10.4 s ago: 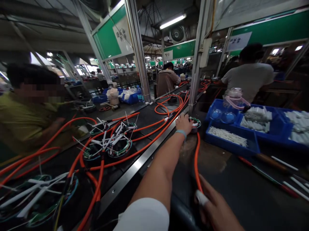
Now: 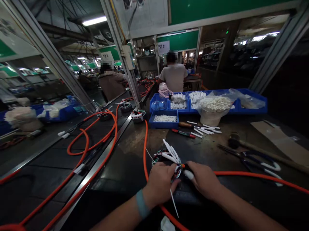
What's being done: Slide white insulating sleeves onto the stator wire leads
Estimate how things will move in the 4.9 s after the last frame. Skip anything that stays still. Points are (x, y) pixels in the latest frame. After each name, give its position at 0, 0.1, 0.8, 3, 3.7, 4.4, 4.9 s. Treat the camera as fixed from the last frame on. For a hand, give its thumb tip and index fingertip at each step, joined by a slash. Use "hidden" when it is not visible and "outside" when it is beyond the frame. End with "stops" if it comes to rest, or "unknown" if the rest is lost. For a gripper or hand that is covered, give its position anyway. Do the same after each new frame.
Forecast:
white cable tie: hidden hidden hidden hidden (190, 195) (185, 189) (182, 184)
left hand: (177, 181)/(176, 169) (178, 180)/(179, 168) (161, 166)/(161, 152) (171, 173)/(178, 168) (166, 183)/(167, 166) (171, 181)/(170, 175) (173, 177)/(173, 173)
right hand: (188, 171)/(187, 171) (185, 169)/(185, 170) (171, 159)/(163, 156) (222, 120)/(221, 116) outside/(212, 228) unknown

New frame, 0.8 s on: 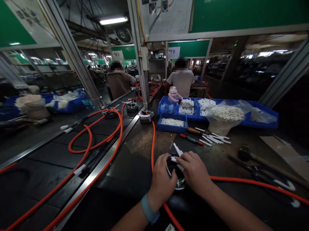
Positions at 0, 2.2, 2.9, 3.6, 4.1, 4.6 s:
stator with orange cable and white sleeved leads: (176, 171) (171, 165) (175, 170) (173, 171) (172, 169) (175, 170)
white cable tie: hidden hidden (205, 204) (199, 196) (196, 191) (191, 181)
left hand: (171, 169)/(172, 155) (183, 178)/(190, 173) (179, 188)/(180, 170) (182, 186)/(182, 179) (185, 182)/(184, 177) (188, 174)/(192, 174)
right hand: (182, 163)/(174, 159) (241, 130)/(240, 126) outside unknown

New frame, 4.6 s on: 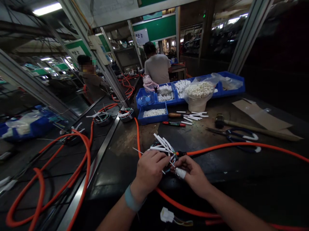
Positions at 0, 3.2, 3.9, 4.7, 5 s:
stator with orange cable and white sleeved leads: (163, 158) (168, 155) (167, 157) (153, 153) (152, 154)
stator with looped orange cable and loose sleeves: (102, 119) (97, 124) (84, 128) stops
white cable tie: (172, 165) hidden (179, 157) (147, 132) (143, 132)
left hand: (167, 161)/(172, 159) (88, 125)/(84, 125) (147, 169)/(152, 157) (162, 173)/(154, 159) (153, 173)/(150, 166)

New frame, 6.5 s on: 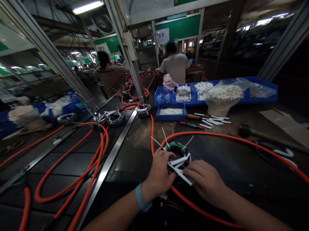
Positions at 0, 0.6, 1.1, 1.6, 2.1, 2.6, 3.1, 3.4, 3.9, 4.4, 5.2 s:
white cable tie: (156, 142) (163, 140) (161, 141) (160, 141) (159, 140) (156, 143) (154, 146) (156, 143) (158, 141) stops
white insulating sleeve: hidden hidden hidden hidden hidden hidden hidden hidden (207, 120) (205, 141) (202, 136)
left hand: (173, 172)/(176, 160) (172, 171)/(178, 155) (178, 164)/(179, 156) (181, 177)/(178, 166) (161, 170)/(171, 155) (175, 167)/(179, 161) (177, 169)/(185, 163) (183, 173)/(183, 164) (184, 168)/(183, 164) (191, 176)/(181, 162) (188, 169)/(186, 161)
right hand: (192, 173)/(181, 172) (187, 177)/(177, 173) (188, 162)/(180, 159) (180, 166)/(176, 166) (192, 166)/(184, 164) (193, 163)/(189, 158) (196, 169)/(187, 160) (188, 159)/(184, 161) (207, 126)/(205, 126) (214, 144)/(210, 141) (209, 139)/(206, 136)

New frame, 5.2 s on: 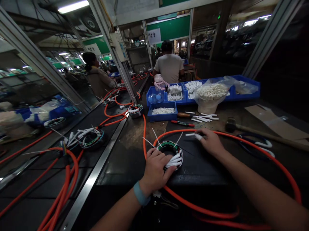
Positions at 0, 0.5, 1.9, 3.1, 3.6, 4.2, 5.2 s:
white cable tie: (148, 142) (153, 138) (154, 138) (151, 140) stops
white cable tie: hidden hidden hidden hidden hidden (195, 187) (181, 172)
left hand: (176, 167)/(175, 159) (176, 172)/(177, 157) (175, 166)/(176, 158) (172, 166)/(179, 156) (172, 166)/(179, 155) (174, 167)/(179, 157) (174, 167)/(181, 162)
right hand: (198, 137)/(195, 134) (189, 157)/(182, 160) (189, 167)/(179, 163) (202, 119)/(197, 118) (217, 112)/(215, 107) (223, 225)/(217, 213) (184, 179)/(182, 175)

